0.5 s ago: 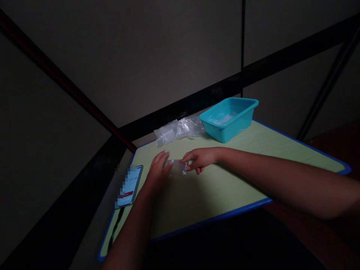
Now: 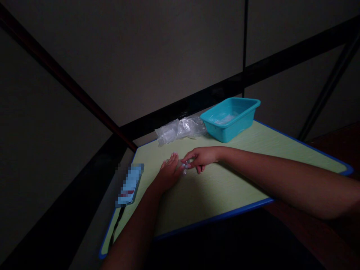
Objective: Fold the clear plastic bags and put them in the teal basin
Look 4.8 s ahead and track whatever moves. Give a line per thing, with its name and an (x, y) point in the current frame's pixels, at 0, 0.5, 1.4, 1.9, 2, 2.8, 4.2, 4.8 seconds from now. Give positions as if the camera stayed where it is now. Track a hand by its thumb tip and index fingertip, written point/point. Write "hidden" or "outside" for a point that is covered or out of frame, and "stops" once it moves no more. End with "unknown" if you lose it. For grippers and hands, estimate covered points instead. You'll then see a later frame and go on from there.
small clear plastic bag: (180, 167) (182, 165) (182, 166) (183, 166) (182, 166) (184, 167) (169, 166) (182, 168)
left hand: (182, 165)/(178, 155) (185, 168)/(181, 157) (187, 170)/(181, 156) (189, 172)/(182, 156) (189, 173)/(181, 156) (190, 173)/(179, 155) (193, 170)/(191, 156) (178, 164)/(171, 156)
right hand: (186, 170)/(180, 166) (186, 163)/(179, 160) (184, 162)/(182, 164) (186, 155)/(185, 158) (186, 152)/(185, 155) (198, 171)/(189, 168) (201, 191)/(186, 182) (199, 193)/(183, 179)

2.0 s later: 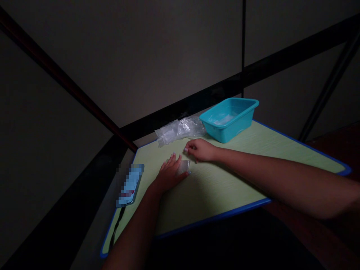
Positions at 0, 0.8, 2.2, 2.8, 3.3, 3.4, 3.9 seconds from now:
small clear plastic bag: (182, 167) (183, 168) (169, 167) (182, 168) (178, 168) (178, 168) (183, 169)
left hand: (189, 173)/(181, 156) (190, 173)/(179, 156) (192, 170)/(190, 156) (178, 165)/(171, 157) (166, 163)/(160, 156) (168, 161)/(162, 153) (179, 166)/(177, 157)
right hand: (186, 152)/(185, 155) (198, 171)/(189, 168) (201, 191)/(186, 183) (199, 193)/(183, 179) stops

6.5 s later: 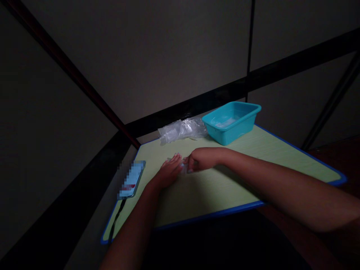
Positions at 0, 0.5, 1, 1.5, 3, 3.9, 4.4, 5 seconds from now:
small clear plastic bag: (183, 167) (181, 166) (174, 166) (182, 168) (180, 167) (177, 168) (177, 167) (176, 161)
left hand: (182, 167)/(182, 157) (187, 173)/(183, 155) (163, 155)/(165, 150) (180, 167)/(177, 167) (181, 166)/(177, 159) (171, 161)/(172, 164) (177, 166)/(175, 163) (178, 165)/(179, 163)

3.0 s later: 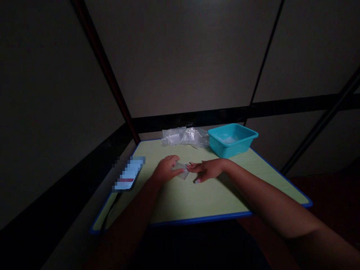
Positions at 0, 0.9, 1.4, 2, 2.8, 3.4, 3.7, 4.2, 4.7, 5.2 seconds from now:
left hand: (182, 170)/(179, 162) (173, 163)/(174, 166) (177, 169)/(176, 166) (181, 168)/(180, 167) (165, 154)/(165, 152) (180, 170)/(181, 161) (177, 164)/(180, 161) (175, 161)/(177, 159) (176, 166)/(179, 164) (172, 164)/(177, 163)
right hand: (197, 185)/(186, 169) (197, 183)/(189, 181) (195, 185)/(185, 181) (191, 166)/(184, 166) (187, 163)/(188, 166) (191, 165)/(187, 161) (189, 171)/(188, 172) (188, 172)/(185, 172) unknown

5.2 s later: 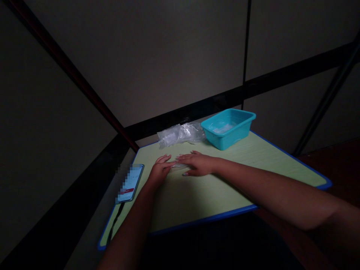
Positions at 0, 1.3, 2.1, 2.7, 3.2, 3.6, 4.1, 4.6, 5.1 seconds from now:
left hand: (170, 166)/(175, 163) (174, 169)/(170, 157) (191, 169)/(186, 157) (174, 165)/(167, 156) (174, 166)/(171, 156) (161, 161)/(157, 156) (160, 158)/(162, 160) (159, 158)/(163, 159) (159, 156)/(162, 152)
right hand: (186, 176)/(175, 164) (186, 184)/(175, 165) (187, 178)/(180, 159) (185, 178)/(182, 159) (187, 167)/(179, 159) (187, 173)/(179, 161) (186, 174)/(180, 162) (185, 175)/(179, 160) (183, 166)/(177, 157)

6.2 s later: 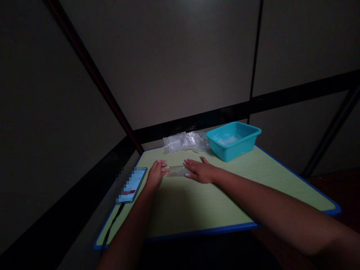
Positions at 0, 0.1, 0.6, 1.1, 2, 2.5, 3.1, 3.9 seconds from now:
left hand: (160, 158)/(166, 163) (161, 158)/(167, 162) (166, 160)/(169, 164) (167, 161)/(170, 163) (170, 165)/(173, 169) (172, 165)/(175, 165) (192, 176)/(190, 163) (181, 171)/(179, 161)

